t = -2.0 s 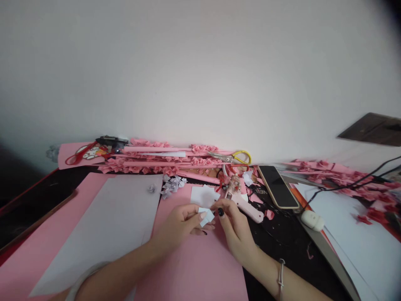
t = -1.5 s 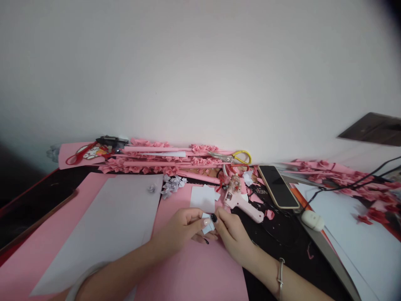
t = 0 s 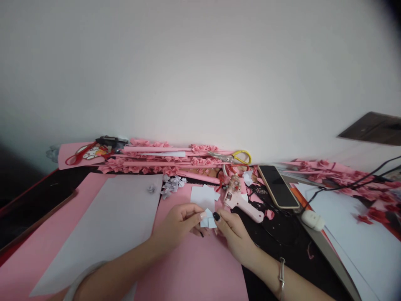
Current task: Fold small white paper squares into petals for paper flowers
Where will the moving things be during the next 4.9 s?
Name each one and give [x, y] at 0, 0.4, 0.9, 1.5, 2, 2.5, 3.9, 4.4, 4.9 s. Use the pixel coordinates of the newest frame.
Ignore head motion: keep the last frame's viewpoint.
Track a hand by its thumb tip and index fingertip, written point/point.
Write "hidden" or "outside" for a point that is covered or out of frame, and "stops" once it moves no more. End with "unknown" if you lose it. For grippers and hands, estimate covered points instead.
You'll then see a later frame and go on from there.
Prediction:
left hand: [208, 215]/[210, 220] [201, 209]/[207, 208] [202, 218]/[210, 212] [200, 221]/[211, 212] [198, 219]/[205, 219] [201, 211]/[206, 212] [211, 221]/[208, 232] [210, 223]/[205, 233] [210, 227]/[208, 233]
right hand: [216, 215]/[220, 232] [214, 218]/[220, 232] [214, 221]/[219, 233] [212, 226]/[217, 236] [212, 229]/[218, 239] [216, 217]/[218, 231] [214, 218]/[217, 233] stops

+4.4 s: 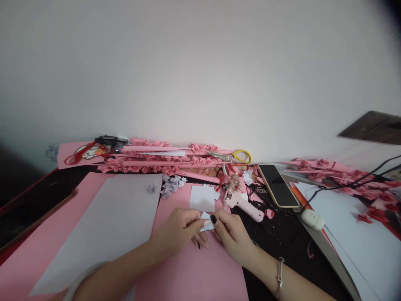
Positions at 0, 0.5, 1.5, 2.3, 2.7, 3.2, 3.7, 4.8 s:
left hand: [210, 223]/[205, 233] [210, 226]/[208, 232] [212, 224]/[215, 234] [209, 215]/[210, 226] [209, 215]/[210, 226] [209, 217]/[211, 227] [210, 218]/[213, 226] [211, 221]/[211, 233]
right hand: [213, 218]/[217, 233] [213, 216]/[218, 230] [211, 217]/[217, 233] [209, 219]/[214, 219] [212, 218]/[213, 219] [213, 212]/[217, 219] [213, 213]/[216, 216] [212, 211]/[219, 221]

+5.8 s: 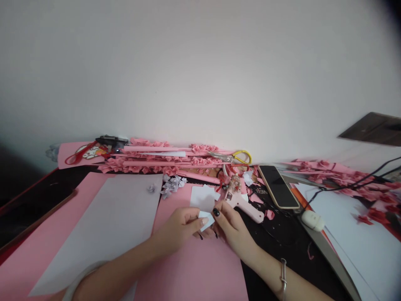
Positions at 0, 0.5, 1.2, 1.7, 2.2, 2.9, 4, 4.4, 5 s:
small folded white paper square: [206, 220] [207, 222] [208, 217] [208, 216] [207, 214] [206, 212] [209, 212] [204, 214] [207, 216]
left hand: [210, 219]/[212, 230] [211, 221]/[211, 233] [209, 217]/[208, 232] [208, 217]/[209, 230] [208, 216]/[205, 230] [211, 216]/[206, 228] [206, 211]/[209, 217] [205, 207]/[206, 214] [211, 218]/[214, 215]
right hand: [214, 209]/[216, 220] [212, 216]/[215, 228] [216, 211]/[217, 216] [212, 216]/[218, 224] [211, 220]/[217, 229] [212, 219]/[211, 227] [219, 214]/[217, 222] [213, 218]/[212, 220] [210, 220]/[214, 218]

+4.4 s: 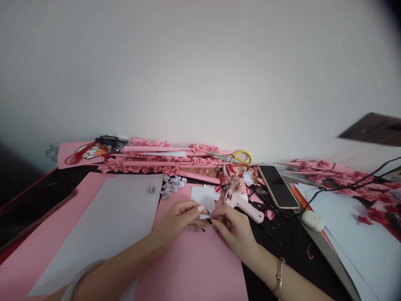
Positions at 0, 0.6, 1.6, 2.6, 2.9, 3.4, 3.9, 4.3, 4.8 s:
small folded white paper square: [204, 214] [207, 216] [205, 216] [205, 217] [205, 218] [207, 220] stops
left hand: [205, 207]/[206, 214] [211, 218]/[214, 215] [210, 218]/[213, 210] [208, 215]/[210, 211] [208, 215]/[211, 211] [209, 218]/[213, 212] [208, 219]/[214, 213] stops

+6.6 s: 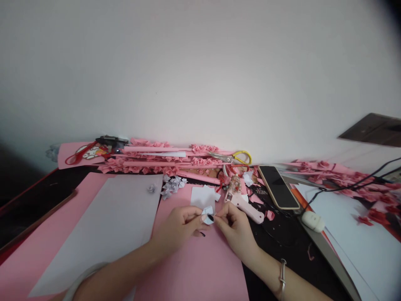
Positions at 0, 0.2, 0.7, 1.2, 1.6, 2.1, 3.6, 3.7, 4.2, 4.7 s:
small folded white paper square: [207, 216] [207, 215] [207, 214] [208, 214] [208, 216] [208, 215] [209, 221] [209, 221] [209, 220] [206, 224]
left hand: [209, 216]/[210, 223] [210, 215]/[209, 224] [208, 216]/[208, 224] [208, 215]/[211, 218] [209, 217]/[212, 217] [208, 214]/[211, 210] [207, 216]/[201, 224] [207, 216]/[201, 225] [206, 215]/[201, 224] [210, 225]/[207, 228]
right hand: [213, 215]/[218, 222] [213, 219]/[217, 227] [212, 221]/[215, 227] [217, 212]/[219, 223] [212, 217]/[218, 225] [211, 217]/[217, 224] [213, 217]/[217, 230] [213, 217]/[216, 230] [211, 219]/[217, 229] [214, 216]/[216, 226]

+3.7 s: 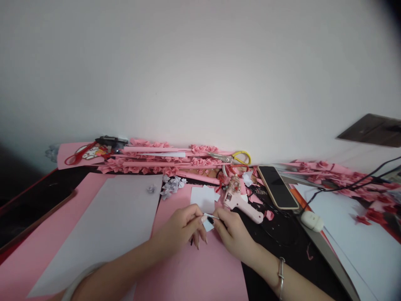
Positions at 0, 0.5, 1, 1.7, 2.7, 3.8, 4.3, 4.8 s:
small folded white paper square: [209, 221] [208, 220] [206, 224] [202, 220] [206, 229] [208, 223] [209, 222] [209, 236]
left hand: [207, 216]/[201, 225] [206, 215]/[200, 224] [210, 225]/[206, 228] [207, 220]/[203, 227] [208, 231]/[204, 233] [212, 226]/[211, 230] [211, 225]/[213, 229] [213, 236]/[206, 242]
right hand: [212, 217]/[215, 230] [211, 219]/[216, 229] [214, 216]/[215, 226] [215, 218]/[207, 217] [207, 219]/[211, 229] [224, 215]/[207, 226] [224, 212]/[211, 217] [208, 225]/[217, 243]

